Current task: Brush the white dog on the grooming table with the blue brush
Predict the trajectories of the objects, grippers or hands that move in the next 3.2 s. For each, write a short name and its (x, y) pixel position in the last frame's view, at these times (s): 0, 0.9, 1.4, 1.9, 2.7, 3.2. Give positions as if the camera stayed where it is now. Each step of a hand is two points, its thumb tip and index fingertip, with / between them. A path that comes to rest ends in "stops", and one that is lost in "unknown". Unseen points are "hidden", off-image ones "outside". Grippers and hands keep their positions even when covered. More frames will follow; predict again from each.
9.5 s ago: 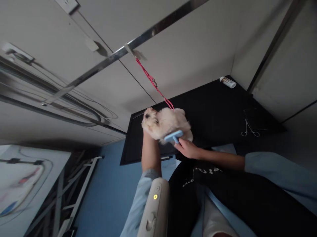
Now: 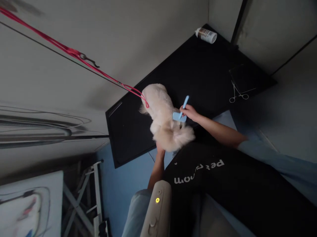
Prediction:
light blue slicker brush: (181, 115) (178, 111) (174, 130) (168, 118) (175, 103) (184, 105)
right hand: (175, 114)/(180, 114) (174, 108)/(178, 108) (168, 116)/(169, 116) (166, 115)/(167, 115) (173, 111)/(175, 110) (180, 112)/(182, 112)

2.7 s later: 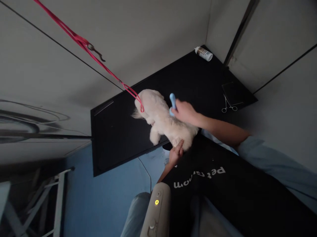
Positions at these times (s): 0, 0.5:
light blue slicker brush: (173, 107) (181, 110)
right hand: (171, 115)/(172, 114) (177, 117)/(179, 117)

